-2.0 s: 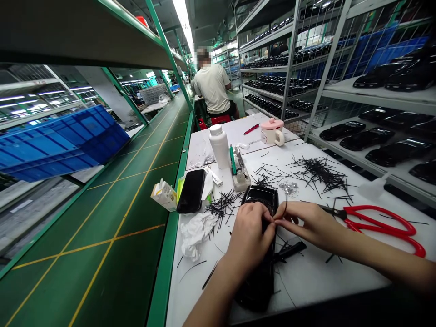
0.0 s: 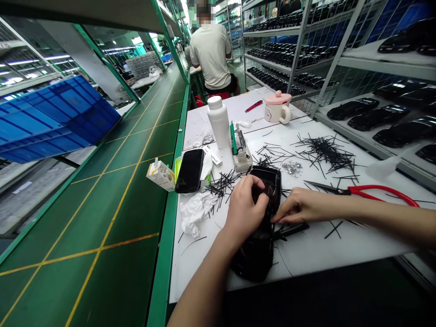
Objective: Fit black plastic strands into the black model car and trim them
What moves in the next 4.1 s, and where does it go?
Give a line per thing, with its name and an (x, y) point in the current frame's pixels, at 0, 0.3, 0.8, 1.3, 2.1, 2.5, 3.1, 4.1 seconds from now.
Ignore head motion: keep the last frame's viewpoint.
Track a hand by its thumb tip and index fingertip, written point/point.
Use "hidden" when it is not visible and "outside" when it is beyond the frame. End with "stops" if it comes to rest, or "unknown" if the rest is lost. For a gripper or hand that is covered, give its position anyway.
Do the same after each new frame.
thin black plastic strand: (272, 221) (272, 220) (290, 212) (287, 207) (287, 205) hidden hidden hidden
left hand: (260, 195)/(262, 191) (259, 195)/(262, 191) (273, 204)/(278, 202) (285, 212)/(290, 204) (285, 210)/(278, 207) (258, 191)/(261, 185) (261, 194)/(268, 188) (267, 198)/(274, 194)
right hand: (280, 224)/(273, 226) (279, 223)/(272, 226) (292, 215)/(295, 223) (292, 209)/(293, 213) (291, 209)/(289, 210) (288, 220)/(283, 224) (284, 221)/(273, 224) (283, 219)/(274, 224)

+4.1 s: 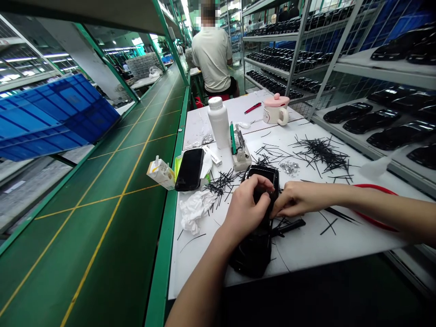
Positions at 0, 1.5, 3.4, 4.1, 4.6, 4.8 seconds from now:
red-handled scissors: (367, 200) (367, 200) (356, 214) (344, 216) (348, 212) (359, 190)
left hand: (265, 195)/(272, 191) (273, 204)/(281, 201) (273, 196)/(263, 199) stops
right hand: (281, 216)/(272, 221) (287, 214)/(278, 219) (340, 223)/(325, 194) (328, 224)/(311, 200) (339, 216)/(322, 195) (350, 200)/(339, 181)

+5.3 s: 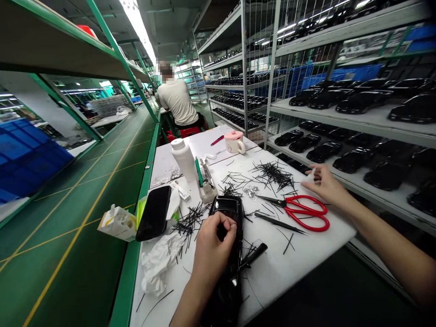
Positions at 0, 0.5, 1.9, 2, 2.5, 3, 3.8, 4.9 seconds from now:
translucent glue squeeze bottle: (311, 179) (275, 211) (250, 225) (250, 225) (275, 214) (307, 180) (307, 187) (307, 187)
black tweezers: (279, 223) (279, 223) (279, 223) (279, 223) (279, 223) (279, 223) (293, 205) (262, 222)
left hand: (232, 226)/(225, 234) (228, 227)/(222, 231) (229, 228)/(225, 232) (229, 228)/(225, 232) (228, 227)/(224, 232) (229, 227)/(226, 233) (238, 233)/(233, 239) (226, 229)/(221, 233)
right hand: (301, 180)/(308, 171) (256, 211)/(262, 214) (234, 226)/(243, 237) (234, 226)/(243, 237) (259, 206)/(261, 219) (303, 182)/(301, 179) (277, 220)/(276, 213) (251, 236)/(256, 236)

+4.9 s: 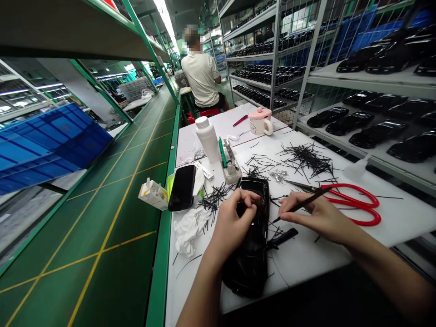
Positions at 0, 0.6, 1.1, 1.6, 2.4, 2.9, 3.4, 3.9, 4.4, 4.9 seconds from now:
black tweezers: (303, 203) (289, 206) (288, 204) (288, 203) (290, 204) (290, 204) (291, 202) (292, 203) (288, 203) (278, 209)
right hand: (280, 216)/(284, 217) (269, 219)/(277, 222) (269, 218)/(277, 221) (268, 219)/(276, 219) (271, 219)/(278, 218) (270, 220)/(277, 219) (269, 219)/(277, 219) (270, 219)/(279, 220) (268, 218)/(276, 218) (265, 220)/(271, 222)

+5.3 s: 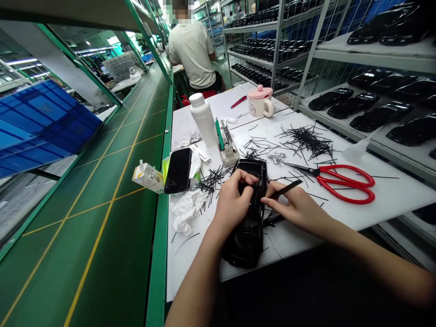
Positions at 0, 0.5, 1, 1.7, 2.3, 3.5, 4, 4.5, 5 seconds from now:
black tweezers: (283, 191) (281, 188) (276, 187) (282, 179) (281, 176) (300, 194) (306, 203) stops
thin small pick stick: hidden hidden hidden hidden hidden hidden (219, 132) (282, 116) (281, 170)
left hand: (248, 188)/(249, 187) (248, 189)/(250, 187) (249, 189)/(251, 189) (249, 190)/(252, 190) (249, 190)/(252, 188) (245, 193)/(248, 191) (243, 199)/(248, 194) (246, 196)/(253, 192) (247, 191)/(256, 189)
right hand: (263, 200)/(268, 203) (264, 200)/(270, 204) (263, 199)/(269, 203) (264, 193)/(274, 196) (262, 192)/(271, 194) (303, 174)/(283, 180) (215, 148)/(222, 149) (271, 117)/(280, 130) (273, 171)/(281, 180)

